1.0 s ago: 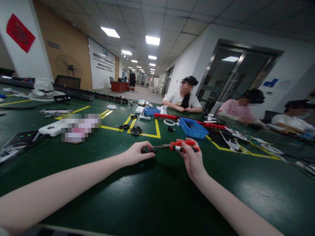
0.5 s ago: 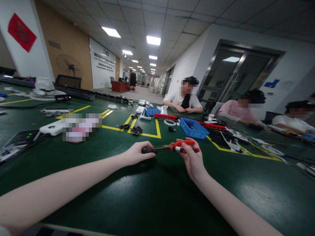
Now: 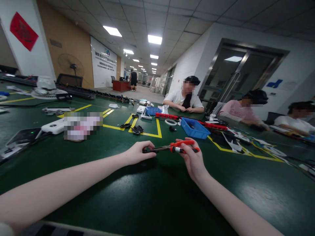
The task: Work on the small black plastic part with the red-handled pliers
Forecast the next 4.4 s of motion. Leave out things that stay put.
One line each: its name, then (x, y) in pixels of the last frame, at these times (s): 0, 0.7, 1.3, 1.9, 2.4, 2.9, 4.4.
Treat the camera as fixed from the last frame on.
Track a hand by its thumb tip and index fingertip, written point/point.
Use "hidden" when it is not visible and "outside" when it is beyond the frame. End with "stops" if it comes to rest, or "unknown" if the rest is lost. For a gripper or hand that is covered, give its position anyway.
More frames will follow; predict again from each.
red-handled pliers: (177, 147) (177, 147) (177, 147) (176, 147) (174, 146) hidden (169, 154)

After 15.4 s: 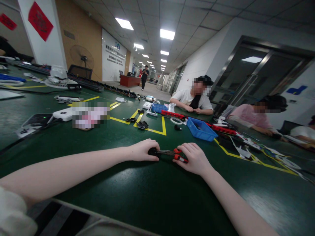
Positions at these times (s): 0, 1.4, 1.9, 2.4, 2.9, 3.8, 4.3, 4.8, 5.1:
right hand: (175, 159)/(176, 150) (179, 157)/(180, 148) (178, 158)/(180, 147) (180, 156)/(178, 146) (181, 155)/(176, 146) stops

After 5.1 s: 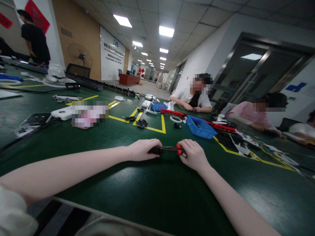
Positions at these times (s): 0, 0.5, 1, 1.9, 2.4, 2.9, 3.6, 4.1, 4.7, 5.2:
right hand: (182, 151)/(178, 146) (181, 153)/(177, 147) (179, 154)/(176, 147) (180, 154)/(177, 147) (180, 154)/(177, 148) (179, 155)/(177, 149) (179, 154)/(177, 146) (177, 155)/(175, 147) (176, 154)/(175, 147) (175, 153)/(174, 147)

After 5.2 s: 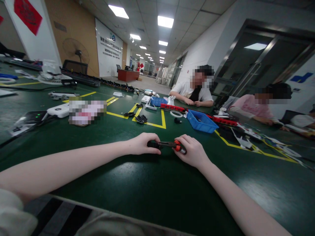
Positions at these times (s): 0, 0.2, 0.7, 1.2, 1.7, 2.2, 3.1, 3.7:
right hand: (176, 148)/(175, 142) (176, 148)/(175, 142) (176, 150)/(176, 147) stops

